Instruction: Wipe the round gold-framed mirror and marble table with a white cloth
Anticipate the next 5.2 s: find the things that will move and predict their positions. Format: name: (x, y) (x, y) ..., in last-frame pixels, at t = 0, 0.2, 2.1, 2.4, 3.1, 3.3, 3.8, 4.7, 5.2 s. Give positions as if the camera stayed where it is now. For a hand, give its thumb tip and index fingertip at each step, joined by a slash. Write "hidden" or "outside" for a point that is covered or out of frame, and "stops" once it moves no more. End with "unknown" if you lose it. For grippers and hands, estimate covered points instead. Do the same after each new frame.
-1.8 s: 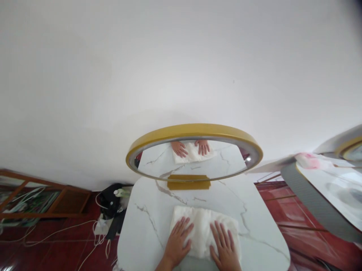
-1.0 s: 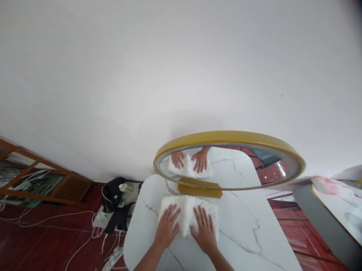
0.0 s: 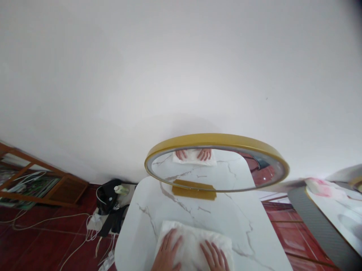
white cloth: (194, 248) (192, 241) hidden (277, 215) (198, 162) (193, 162) (265, 169) (253, 158) (279, 179)
left hand: (179, 266)/(182, 238) (179, 257)/(177, 221) (193, 208)/(194, 199) (171, 164)/(164, 146) (172, 140)/(178, 137) (171, 140)/(177, 137) (172, 140)/(178, 136) (165, 141)/(171, 138) (218, 156)/(225, 137)
right hand: (202, 265)/(202, 245) (200, 259)/(200, 234) unknown

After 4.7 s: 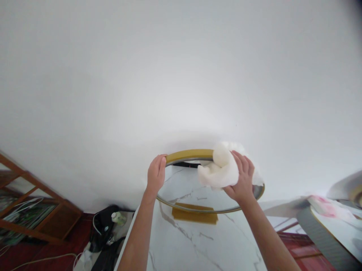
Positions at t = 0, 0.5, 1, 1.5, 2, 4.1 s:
white cloth: (225, 167) (251, 185) (254, 195) (254, 191) hidden (178, 206)
left hand: (164, 158)/(169, 156) (201, 167)/(205, 153) (239, 169)/(240, 158) (238, 168)/(237, 159) (240, 168)/(238, 159) (143, 194)/(144, 187)
right hand: (219, 179)/(226, 154) (247, 196)/(262, 172) (253, 204)/(263, 186) (253, 196)/(263, 181) unknown

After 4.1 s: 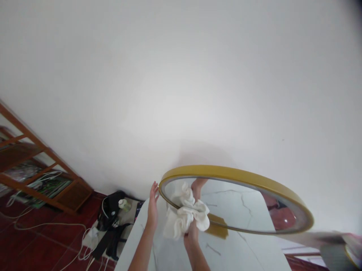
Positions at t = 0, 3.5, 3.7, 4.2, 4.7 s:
white cloth: (187, 212) (290, 213) (261, 206) (209, 226) outside
left hand: (152, 194)/(153, 186) (158, 184)/(164, 181) (158, 183)/(164, 180) (158, 183)/(164, 178) unknown
right hand: (194, 213)/(186, 210) (277, 213)/(306, 203) (250, 212)/(263, 197) (207, 243)/(198, 219) outside

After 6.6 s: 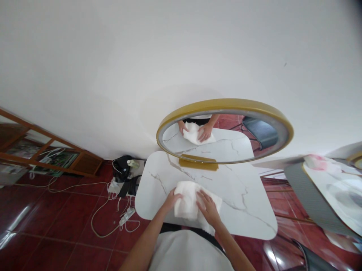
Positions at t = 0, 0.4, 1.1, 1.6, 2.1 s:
white cloth: (195, 202) (197, 201) (198, 201) (201, 184) (203, 206)
left hand: (182, 195)/(182, 189) (170, 191)/(171, 184) (175, 199)/(178, 189) (194, 193)/(192, 179) (189, 216)/(190, 203)
right hand: (198, 203)/(198, 193) (201, 207)/(198, 194) (202, 218)/(198, 201) (203, 193)/(202, 178) (209, 226)/(203, 202)

